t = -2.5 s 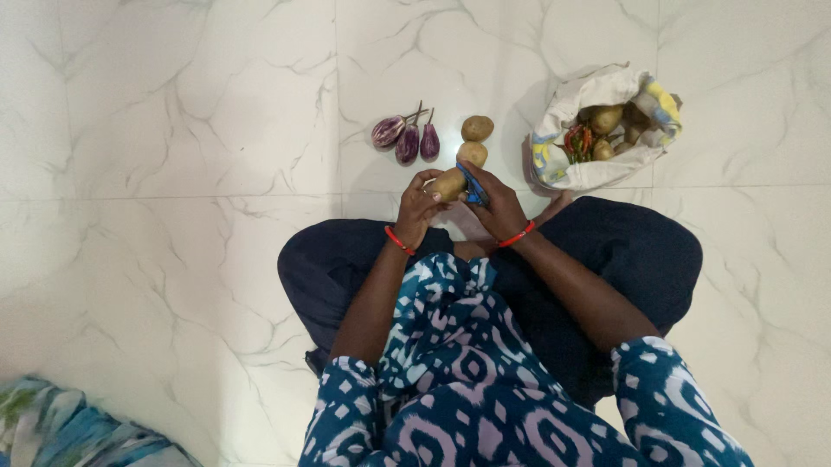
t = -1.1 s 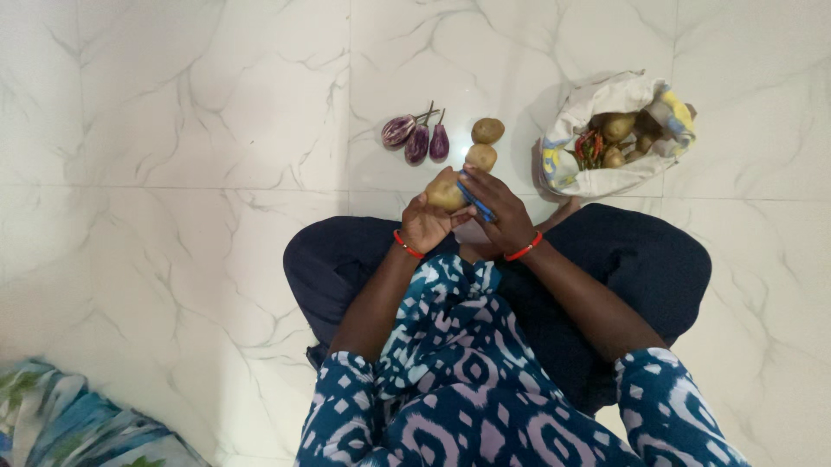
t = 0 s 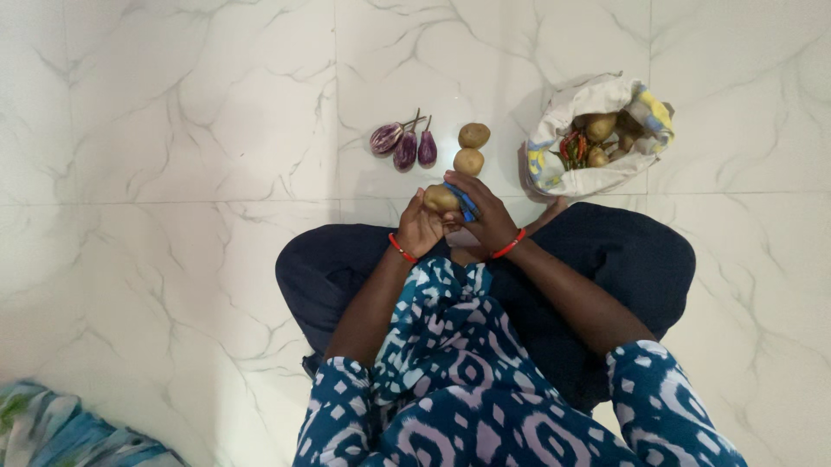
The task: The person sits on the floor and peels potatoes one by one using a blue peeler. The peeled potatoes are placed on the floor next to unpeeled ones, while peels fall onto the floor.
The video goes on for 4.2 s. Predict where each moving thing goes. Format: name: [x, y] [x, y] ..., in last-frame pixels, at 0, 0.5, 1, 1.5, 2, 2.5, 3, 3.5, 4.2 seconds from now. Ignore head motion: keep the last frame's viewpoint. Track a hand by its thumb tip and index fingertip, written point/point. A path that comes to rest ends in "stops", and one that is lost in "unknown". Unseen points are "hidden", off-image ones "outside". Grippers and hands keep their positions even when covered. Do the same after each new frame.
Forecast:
oval brown potato: [441, 200] [458, 201] [451, 208] [447, 194] [443, 195] [438, 197] [460, 185] [458, 189] [458, 204]
blue peeler: [462, 201] [475, 189] [460, 209] [456, 204] [448, 211] [460, 198] [491, 183] [471, 190] [468, 192]
left hand: [417, 188]/[449, 194] [443, 203]/[457, 189] [448, 205]/[458, 192] [436, 187]/[455, 188] [431, 189]/[447, 185] [414, 184]/[447, 187] [439, 190]/[443, 179] [460, 208]/[448, 177] [454, 210]/[460, 188]
right hand: [446, 219]/[448, 178] [468, 188]/[460, 177] [455, 214]/[446, 191] [445, 208]/[441, 182] [443, 225]/[441, 189] [441, 225]/[445, 177] [479, 184]/[471, 166] [461, 194]/[459, 169] [459, 197]/[451, 179]

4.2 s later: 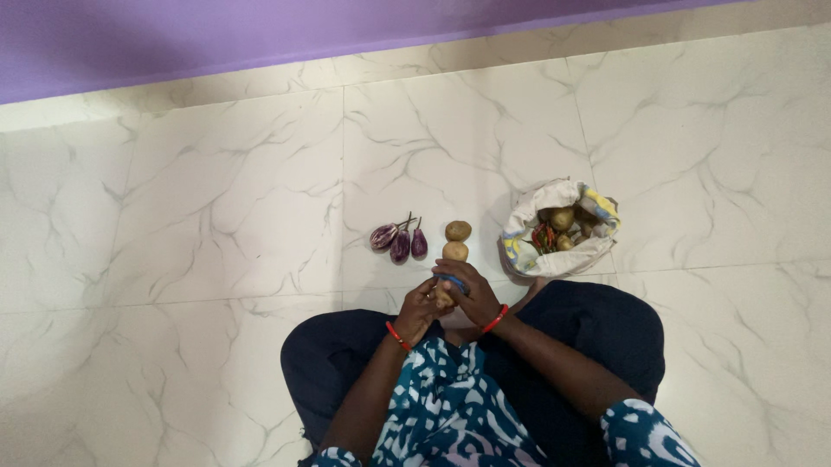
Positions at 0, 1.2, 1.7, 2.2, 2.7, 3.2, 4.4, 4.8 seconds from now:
oval brown potato: [444, 293] [445, 285] [428, 269] [440, 287] [433, 276] [421, 270] [429, 272] [434, 282]
blue peeler: [452, 280] [454, 272] [432, 282] [445, 281] [448, 274] [439, 284] stops
left hand: [441, 299]/[446, 280] [437, 293]/[445, 279] [418, 274]/[429, 266] [433, 286]/[440, 286] [414, 276]/[436, 276] [407, 272]/[429, 268] [420, 279]/[432, 263] [433, 287]/[438, 266]
right hand: [444, 285]/[436, 270] [450, 272]/[440, 264] [431, 308]/[422, 278] [435, 292]/[432, 267] [438, 285]/[436, 255] [440, 298]/[433, 263] stops

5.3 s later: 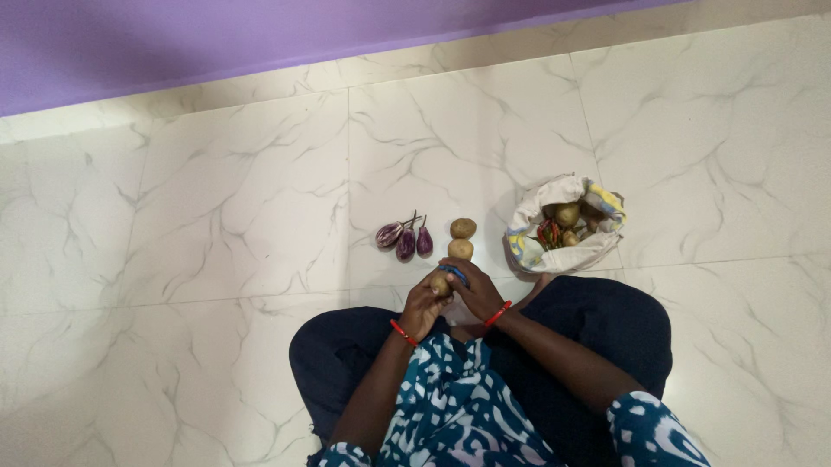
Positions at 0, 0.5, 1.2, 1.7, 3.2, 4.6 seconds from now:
oval brown potato: [441, 283] [424, 281] [434, 285] [442, 288] [426, 278] [425, 284]
blue peeler: [454, 274] [437, 293] [432, 279] [455, 279] [437, 294] [450, 283]
left hand: [436, 290]/[445, 270] [429, 283]/[426, 265] [426, 286]/[434, 267] [429, 294]/[440, 267] [428, 293]/[426, 269] [414, 294]/[428, 272]
right hand: [447, 276]/[442, 261] [433, 307]/[425, 283] [433, 310]/[422, 284] [444, 282]/[437, 268] [437, 308]/[429, 282] [458, 298]/[440, 271]

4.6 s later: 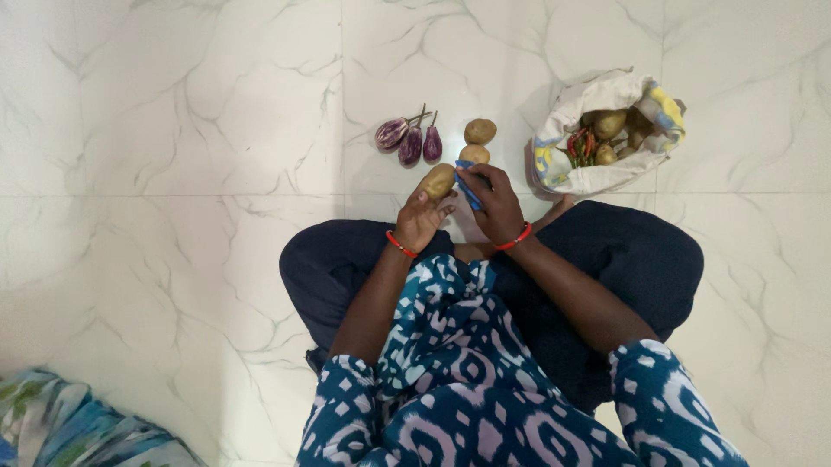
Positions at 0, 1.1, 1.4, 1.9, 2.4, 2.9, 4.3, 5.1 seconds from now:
oval brown potato: [438, 183] [454, 191] [444, 191] [442, 192] [449, 190] [432, 177] [449, 205] [422, 183]
blue peeler: [467, 185] [467, 180] [458, 184] [452, 189] [466, 183] [447, 194] [452, 193] [437, 203]
left hand: [425, 194]/[442, 169] [452, 214]/[450, 173] [440, 196]/[446, 173] [450, 211]/[439, 173] [451, 209]/[439, 172] [439, 197]/[424, 167] [444, 193]/[453, 180] [409, 182]/[420, 174]
right hand: [475, 202]/[458, 171] [481, 195]/[462, 162] [470, 201]/[455, 166] [470, 212]/[444, 187] [477, 203]/[462, 161] [462, 214]/[444, 182] [466, 206]/[450, 174] [453, 224]/[433, 193]

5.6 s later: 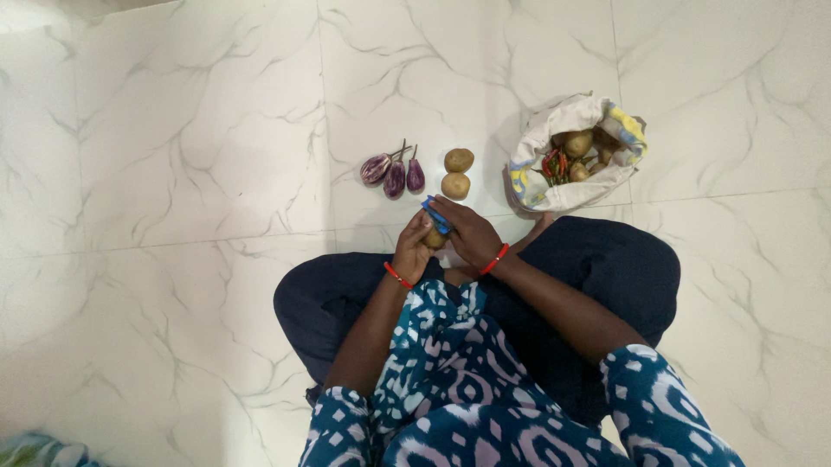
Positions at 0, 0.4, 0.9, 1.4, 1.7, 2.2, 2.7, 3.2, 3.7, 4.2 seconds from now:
oval brown potato: [434, 232] [440, 228] [438, 222] [414, 210] [419, 214] [435, 230] [408, 211] [419, 207] [440, 221] [434, 228]
blue peeler: [436, 217] [448, 212] [449, 209] [429, 222] [433, 221] [444, 214] [426, 225] [430, 219] [452, 203] [436, 223]
left hand: [427, 222]/[433, 205] [429, 222]/[438, 212] [424, 220]/[429, 205] [403, 215]/[406, 206] [406, 216]/[411, 201] [439, 230]/[434, 204] [410, 214]/[408, 202] [416, 215]/[413, 200] [432, 226]/[436, 204] [429, 225]/[433, 209]
right hand: [450, 230]/[433, 201] [452, 220]/[440, 201] [446, 220]/[442, 197] [439, 245]/[428, 209] [440, 240]/[431, 205] [446, 226]/[440, 201] [436, 245]/[422, 214] [438, 237]/[425, 206] [448, 205]/[439, 196] [441, 236]/[427, 214]

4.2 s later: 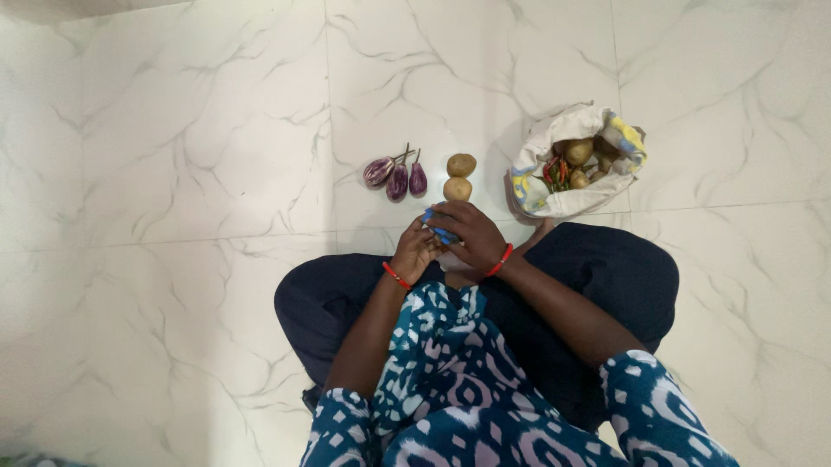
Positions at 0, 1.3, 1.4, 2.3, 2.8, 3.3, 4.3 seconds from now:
oval brown potato: [436, 232] [437, 229] [437, 227] [420, 216] [436, 230] [427, 221] [440, 226]
blue peeler: [439, 227] [444, 213] [449, 210] [429, 230] [450, 224] [449, 225] [456, 219]
left hand: [432, 229]/[435, 214] [426, 229]/[432, 209] [424, 227]/[432, 209] [415, 222]/[410, 208] [423, 228]/[435, 212] [414, 223]/[419, 207] [429, 233]/[440, 216]
right hand: [443, 241]/[431, 218] [444, 228]/[436, 198] [446, 219]/[440, 194] [435, 254]/[423, 216] [437, 234]/[435, 203] [433, 244]/[437, 200] [449, 227]/[443, 205]

